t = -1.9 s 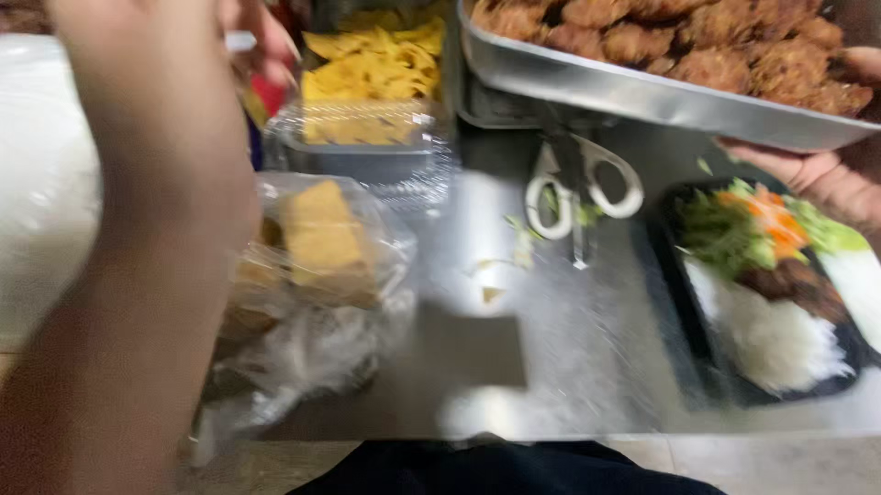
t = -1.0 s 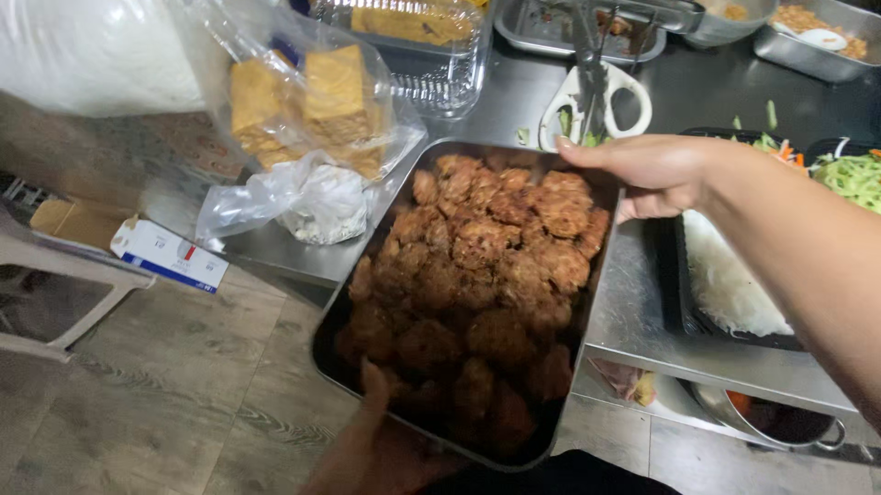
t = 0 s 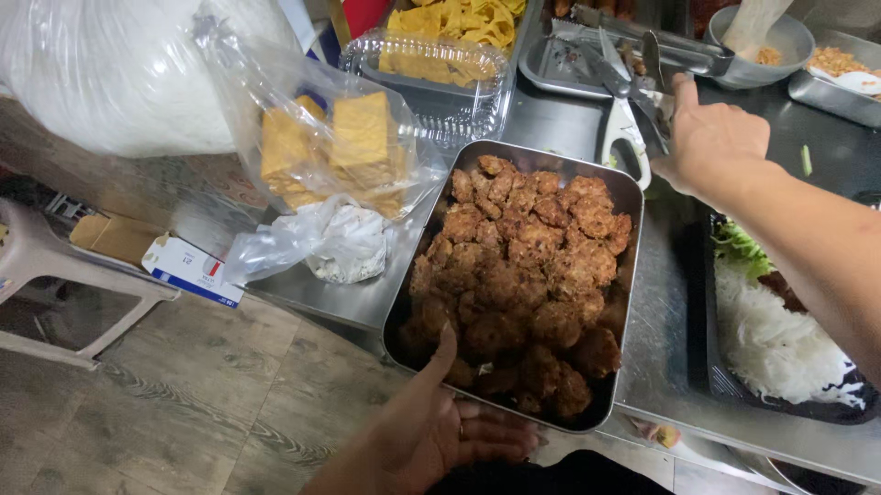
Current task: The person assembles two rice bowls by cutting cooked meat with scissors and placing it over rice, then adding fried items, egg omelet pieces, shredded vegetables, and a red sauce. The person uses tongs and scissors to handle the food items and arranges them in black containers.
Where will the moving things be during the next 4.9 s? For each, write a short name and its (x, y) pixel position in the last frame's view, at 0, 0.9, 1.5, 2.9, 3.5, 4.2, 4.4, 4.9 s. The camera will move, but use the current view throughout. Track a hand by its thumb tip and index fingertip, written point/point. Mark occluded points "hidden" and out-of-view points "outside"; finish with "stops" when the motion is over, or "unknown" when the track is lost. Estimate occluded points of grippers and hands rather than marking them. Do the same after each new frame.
metal tray of meat patties: (516, 282) (555, 214) (567, 214) stops
white-handled kitchen scissors: (626, 103) (858, 12) (835, 185) (833, 72) outside (872, 246) (876, 198) (773, 115)
small steel tongs with round tips: (658, 96) (844, 78) outside outside (792, 109) (521, 191) (513, 171) (498, 21)
left hand: (446, 325)/(521, 375) (503, 250)/(576, 307) (783, 87)/(737, 185) (726, 150)/(747, 139) (662, 118)/(655, 139) (491, 209)/(476, 190) (483, 193)/(472, 172) (529, 134)/(529, 158)
right hand: (652, 164)/(688, 80) (810, 24)/(821, 30) (696, 214)/(796, 162) (772, 190)/(749, 138) (862, 283)/outside (769, 316)/(805, 237) (754, 280)/(786, 195) (774, 169)/(733, 184)

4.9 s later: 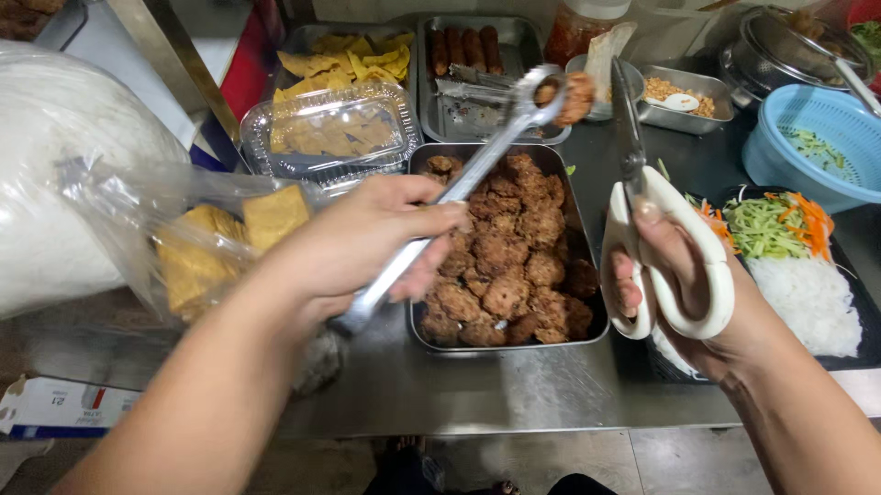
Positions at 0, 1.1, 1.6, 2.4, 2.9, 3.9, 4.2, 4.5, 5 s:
white-handled kitchen scissors: (647, 213) (686, 270) (737, 399) (731, 395) (740, 419) (677, 421) (680, 425) (677, 438) (691, 417)
small steel tongs with round tips: (452, 199) (558, 253) (637, 365) (593, 344) (584, 349) (561, 327) (561, 325) (540, 293) (582, 335)
browned meat patty: (574, 96) (622, 174) (863, 377) (854, 412) outside (737, 416) (727, 408) (693, 358) (749, 405)
left hand: (455, 213)/(459, 231) (570, 257)/(561, 276) (648, 370)/(634, 387) (611, 344)/(602, 363) (608, 344)/(600, 366) (580, 327)/(570, 348) (583, 325)/(573, 345) (561, 290)/(554, 313) (603, 335)/(593, 356)
right hand: (643, 209)/(618, 220) (730, 265)/(643, 278) (756, 398)/(688, 402) (766, 372)/(677, 400) (805, 410)/(670, 406) (685, 389)/(647, 420) (686, 390)/(651, 408) (721, 421)/(638, 421) (735, 410)/(640, 403)

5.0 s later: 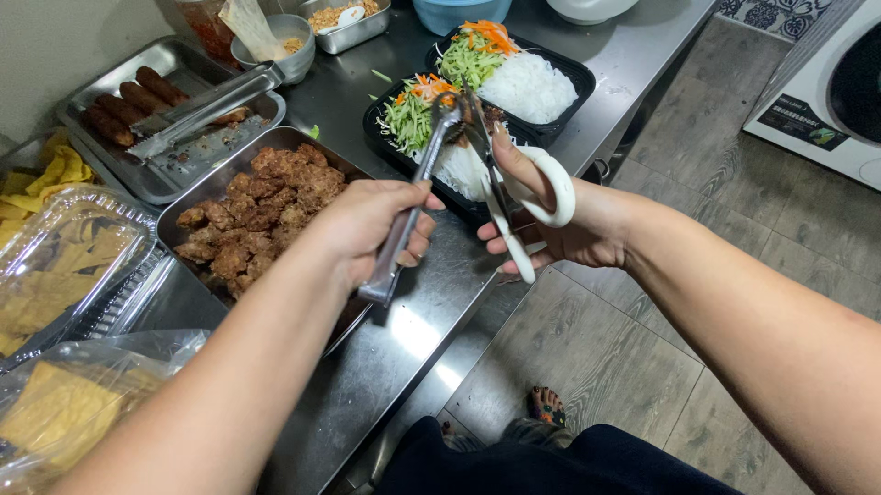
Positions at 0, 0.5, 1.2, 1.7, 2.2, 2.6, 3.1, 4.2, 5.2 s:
white-handled kitchen scissors: (505, 179) (526, 193) (522, 196) (562, 164) (554, 169) (540, 194) (605, 125) (439, 125) (522, 45)
small steel tongs with round tips: (413, 199) (417, 214) (418, 212) (388, 208) (413, 186) (379, 140) (476, 85) (256, 250) (378, 70)
browned meat patty: (461, 110) (475, 118) (465, 104) (465, 104) (468, 75) (443, 16) (532, 29) (530, 30) hidden
browned meat patty: hidden hidden hidden hidden hidden hidden hidden (338, 151) outside
left hand: (424, 186)/(433, 207) (428, 200)/(437, 223) (434, 198)/(438, 219) (397, 197)/(409, 211) (420, 177)/(432, 195) (385, 130)/(398, 149) (488, 93)/(479, 107) (265, 249)/(269, 264) (383, 64)/(399, 87)
right hand: (508, 143)/(484, 206) (513, 164)/(509, 203) (506, 176)/(501, 201) (557, 143)/(541, 181) (546, 161)/(548, 197) (528, 194)/(530, 224) (596, 101)/(584, 139) (423, 106)/(424, 133) outside/(501, 81)

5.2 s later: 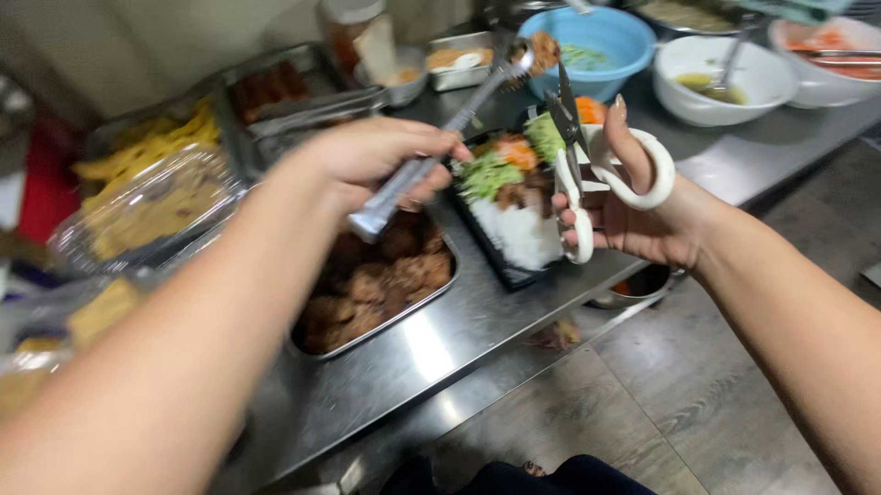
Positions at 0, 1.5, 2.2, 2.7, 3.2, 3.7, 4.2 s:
white-handled kitchen scissors: (589, 158) (626, 193) (638, 205) (636, 205) (607, 166) (581, 174) (581, 176)
small steel tongs with round tips: (443, 140) (538, 181) (536, 187) (536, 190) (292, 186) (280, 187) (286, 103)
browned meat patty: (541, 52) (605, 139) (612, 154) (612, 157) hidden hidden hidden
browned meat patty: hidden hidden hidden hidden (384, 197) (384, 197) (399, 117)
left hand: (449, 137)/(459, 160) (551, 174)/(558, 200) (549, 186)/(548, 205) (552, 189)/(545, 204) (332, 174)/(320, 194) (274, 218)/(282, 175) (261, 126)/(262, 110)
right hand: (622, 107)/(560, 183) (634, 156)/(600, 218) (636, 165)/(617, 229) (625, 166)/(618, 205) (610, 112)/(586, 177) (577, 137)/(563, 182) (582, 134)/(560, 190)

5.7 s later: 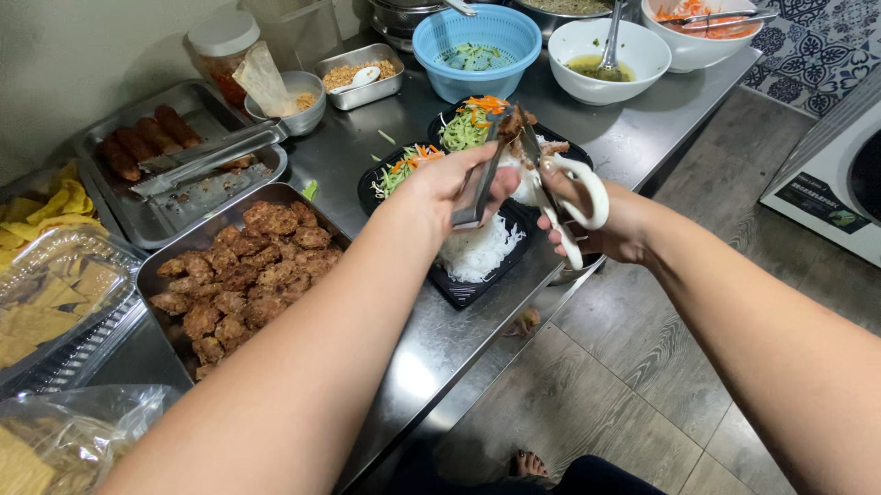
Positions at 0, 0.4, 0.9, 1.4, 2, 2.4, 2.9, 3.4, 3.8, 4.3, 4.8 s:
white-handled kitchen scissors: (553, 186) (568, 178) (559, 177) (555, 164) (561, 177) (597, 158) (551, 147) (512, 152) (515, 161) (515, 162) (599, 169)
small steel tongs with round tips: (485, 168) (479, 175) (483, 176) (475, 174) (470, 173) (471, 143) (256, 169) (201, 314) (207, 335) (161, 229) (451, 182)
browned meat patty: (513, 124) (517, 124) (519, 127) (522, 117) (524, 128) (530, 138) hidden hidden hidden hidden hidden
browned meat patty: hidden hidden hidden hidden hidden hidden hidden (339, 268) (339, 268) (326, 129) (531, 106)
left hand: (491, 145)/(511, 169) (486, 164)/(491, 186) (494, 165)/(501, 185) (488, 161)/(494, 184) (485, 167)/(485, 187) (484, 156)/(461, 155) (267, 162)/(259, 199) (233, 305)/(208, 330) (238, 334)/(203, 360) (181, 227)/(188, 264) (457, 173)/(465, 201)
right hand: (547, 165)/(537, 195) (560, 135)/(546, 185) (544, 138)/(539, 181) (551, 123)/(532, 187) (544, 139)/(543, 184) (593, 107)/(576, 166) (551, 90)/(528, 148) (508, 103)/(497, 162) (512, 114)/(501, 171) (512, 113)/(498, 172) (610, 114)/(576, 180)

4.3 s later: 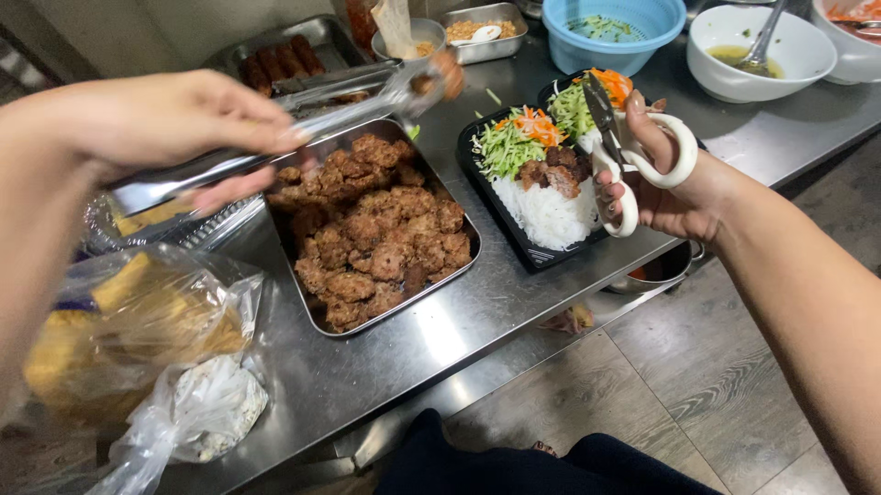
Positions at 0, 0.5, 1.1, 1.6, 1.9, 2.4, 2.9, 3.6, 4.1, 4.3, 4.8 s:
white-handled kitchen scissors: (622, 148) (719, 173) (695, 184) (698, 197) (689, 195) (729, 179) (678, 182) (684, 183) (728, 190) (744, 190) (710, 182)
small steel tongs with round tips: (282, 142) (548, 156) (573, 172) (566, 157) (560, 168) (546, 146) (562, 161) (549, 162) (590, 131) (596, 126) (575, 129)
browned meat patty: (443, 76) (658, 91) (655, 122) (657, 124) (644, 120) (643, 87) (652, 116) (639, 120) (661, 127) stops
left hand: (299, 143)/(296, 180) (557, 148)/(557, 179) (588, 165)/(593, 194) (574, 144)/(577, 185) (577, 157)/(576, 186) (554, 140)/(561, 169) (573, 153)/(574, 180) (559, 164)/(543, 186) (602, 143)/(568, 155) (602, 141)/(584, 137) (580, 138)/(547, 156)
right hand: (635, 94)/(600, 155) (753, 112)/(687, 180) (716, 142)/(665, 208) (693, 162)/(674, 203) (681, 160)/(667, 196) (768, 131)/(687, 198) (663, 151)/(653, 188) (670, 171)/(671, 206) (710, 167)/(703, 201) (727, 170)/(719, 204) (683, 174)/(698, 203)

